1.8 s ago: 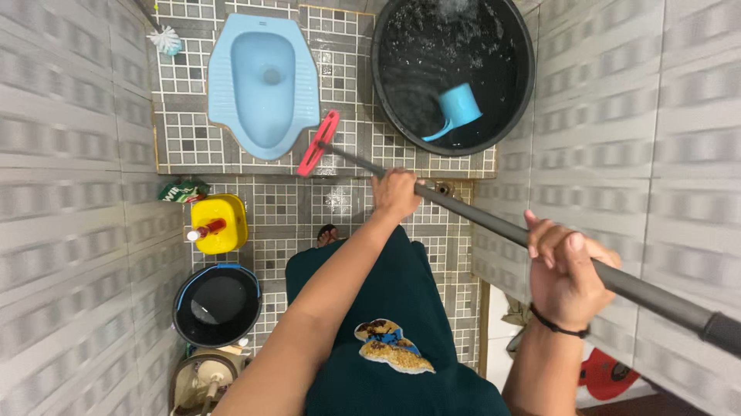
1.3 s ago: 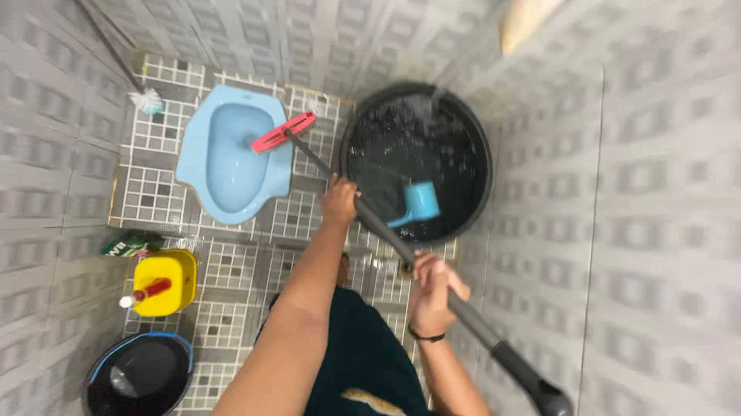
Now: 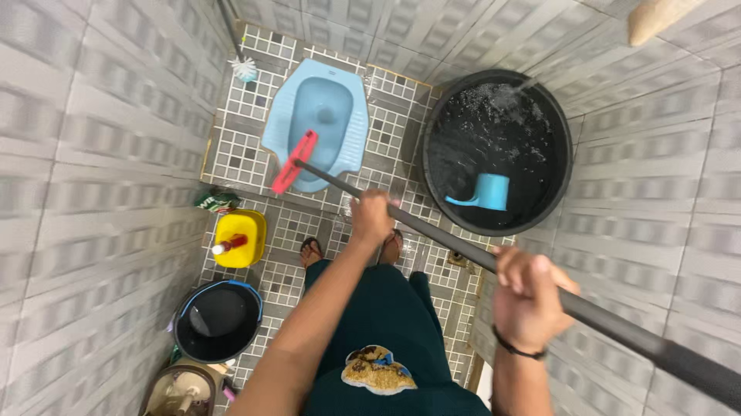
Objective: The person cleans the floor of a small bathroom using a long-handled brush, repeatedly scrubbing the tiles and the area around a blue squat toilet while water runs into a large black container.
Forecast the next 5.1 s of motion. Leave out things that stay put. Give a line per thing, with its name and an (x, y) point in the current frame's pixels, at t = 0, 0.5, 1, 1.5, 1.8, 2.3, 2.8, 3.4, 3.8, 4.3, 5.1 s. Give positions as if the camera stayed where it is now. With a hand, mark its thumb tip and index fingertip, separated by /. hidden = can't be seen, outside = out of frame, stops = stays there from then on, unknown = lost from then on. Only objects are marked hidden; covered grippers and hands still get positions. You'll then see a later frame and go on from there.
long-handled floor brush with red head: (405, 218) (336, 194) (330, 214) (329, 182) (318, 157) (362, 125) (385, 121) (364, 119) (373, 109) (426, 143) (405, 177)
left hand: (392, 208)/(390, 201) (329, 177)/(327, 170) (327, 208)/(330, 201) (324, 171)/(319, 166) (317, 147)/(314, 147) (354, 119)/(348, 109) (363, 124)/(360, 122) (351, 125)/(346, 126) (362, 104)/(358, 104) (409, 145)/(411, 137) (382, 170)/(386, 163)
right hand: (544, 262)/(523, 290) (373, 237)/(363, 255) (381, 255)/(375, 282) (387, 188)/(382, 219) (358, 162)/(355, 194) (432, 130)/(418, 157) (474, 110)/(465, 137) (451, 104)/(439, 134) (450, 115)/(430, 138) (506, 202)/(477, 216) (475, 251)/(451, 255)

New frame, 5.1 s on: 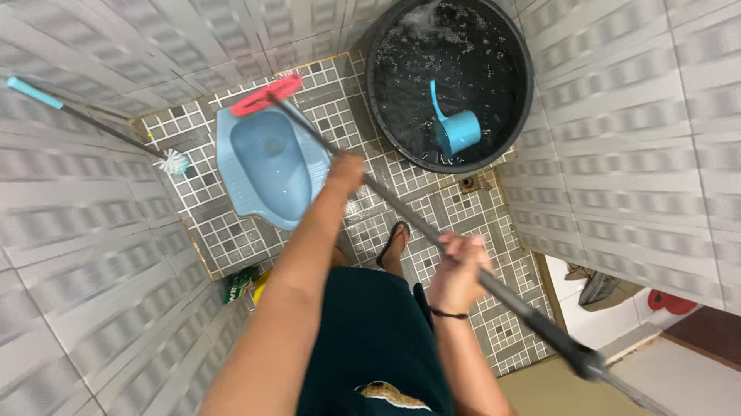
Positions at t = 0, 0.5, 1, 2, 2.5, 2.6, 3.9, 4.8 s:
long-handled floor brush with red head: (377, 188) (400, 203) (399, 214) (505, 243) (480, 263) (490, 253) (458, 272) (466, 302)
left hand: (357, 181)/(356, 173) (378, 188)/(381, 186) (380, 202)/(381, 186) (476, 228)/(476, 220) (454, 247)/(454, 238) (464, 235)/(461, 226) (440, 252)/(438, 241) (449, 273)/(452, 264)
right hand: (481, 240)/(461, 256) (504, 263)/(480, 282) (477, 279)/(460, 292) (676, 288)/(653, 302) (624, 310)/(619, 327) (622, 325)/(618, 339) (586, 352)/(585, 367) outside

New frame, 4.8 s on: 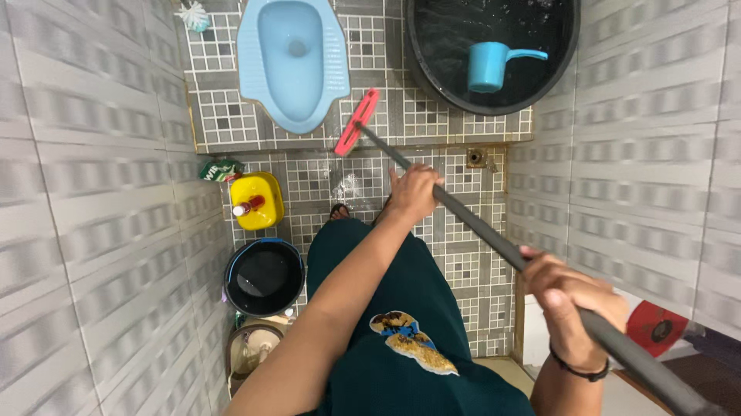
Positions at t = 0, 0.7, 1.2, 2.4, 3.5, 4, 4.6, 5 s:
long-handled floor brush with red head: (448, 201) (409, 194) (400, 182) (520, 118) (493, 96) (431, 103) (424, 112) (456, 144)
left hand: (435, 195)/(440, 187) (390, 189)/(391, 179) (379, 178)/(382, 170) (482, 132)/(482, 127) (478, 94)/(469, 90) (408, 107)/(417, 79) (401, 109)/(410, 87) (430, 147)/(440, 125)
right hand: (553, 293)/(550, 313) (508, 244)/(508, 267) (520, 208)/(506, 229) outside/(737, 161) (631, 146)/(596, 170) (470, 143)/(456, 154) (453, 147)/(444, 152) (491, 184)/(478, 198)

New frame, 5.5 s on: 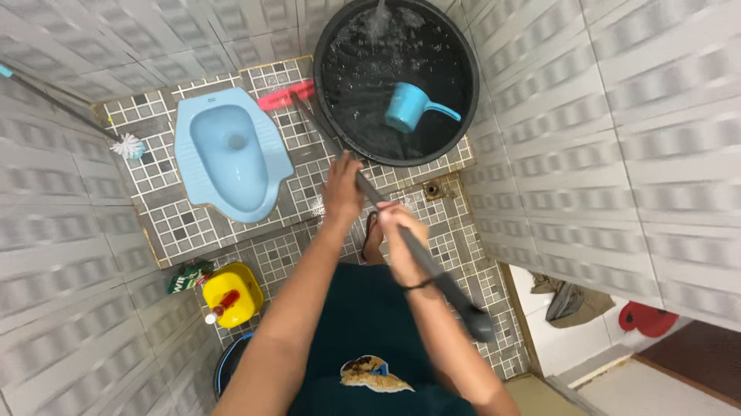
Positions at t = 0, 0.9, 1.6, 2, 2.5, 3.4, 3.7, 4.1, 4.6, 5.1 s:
long-handled floor brush with red head: (368, 190) (336, 103) (352, 145) (338, 147) (342, 157) (312, 143) (426, 56) (372, 126) (441, 78) (333, 177)
left hand: (358, 192)/(360, 169) (334, 69)/(329, 79) (348, 110)/(347, 126) (318, 107)/(318, 115) (330, 112)/(332, 123) (284, 107)/(280, 110) (404, 31)/(404, 11) (365, 91)/(359, 80) (432, 72)/(427, 31) (332, 149)/(320, 140)
right hand: (382, 215)/(381, 230) (336, 137)/(377, 141) (369, 252)/(398, 246) (365, 222)/(382, 215) (355, 237)/(370, 228) (354, 199)/(357, 197) outside (421, 204)/(428, 201) (674, 197)/(669, 179) (345, 254)/(355, 244)

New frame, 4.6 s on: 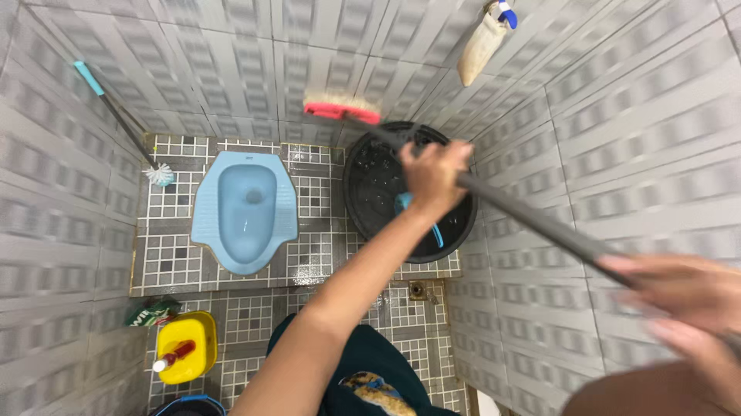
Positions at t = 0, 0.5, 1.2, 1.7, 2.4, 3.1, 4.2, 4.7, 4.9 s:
long-handled floor brush with red head: (475, 186) (360, 234) (377, 256) (388, 263) (450, 363) (453, 301) (428, 275) (435, 293) (434, 291)
left hand: (463, 180)/(468, 154) (357, 214)/(349, 204) (377, 227)/(373, 237) (380, 243)/(373, 236) (414, 355)/(413, 342) (424, 293)/(422, 286) (407, 261)/(402, 259) (406, 278)/(410, 271) (408, 277)/(407, 269)
right hand: (624, 304)/(621, 292) (370, 294)/(379, 288) (415, 345)/(421, 349) (465, 336)/(442, 346) outside (591, 350)/(568, 367) (556, 349)/(530, 366) (541, 365)/(519, 380) (529, 363)/(511, 375)

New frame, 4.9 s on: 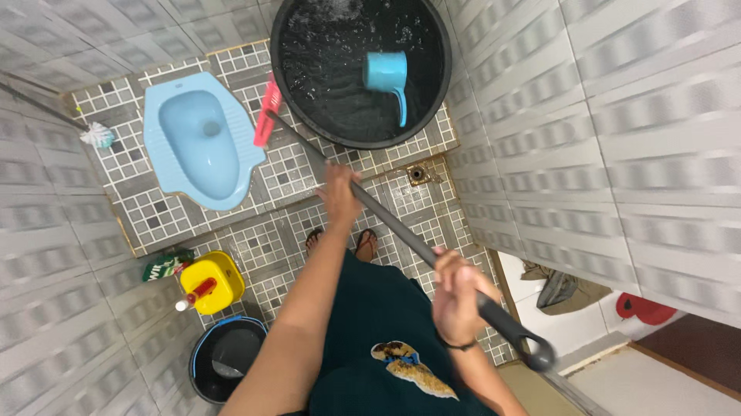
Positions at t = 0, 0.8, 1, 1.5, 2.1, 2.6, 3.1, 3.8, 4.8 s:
long-handled floor brush with red head: (370, 202) (328, 156) (304, 149) (277, 142) (277, 145) (290, 163) (280, 174) (318, 204) (420, 282)
left hand: (360, 187)/(356, 178) (325, 122)/(317, 129) (307, 131)/(303, 125) (285, 134)/(284, 122) (287, 140)/(286, 130) (306, 157)/(304, 146) (299, 165)/(296, 157) (324, 190)/(321, 178) (412, 262)/(416, 254)
right hand: (465, 271)/(450, 288) (397, 214)/(386, 236) (353, 208)/(343, 228) (311, 199)/(302, 220) (303, 205)/(299, 227) (304, 236)/(308, 260) (283, 253)/(283, 276) (346, 299)/(345, 315) (560, 402)/outside

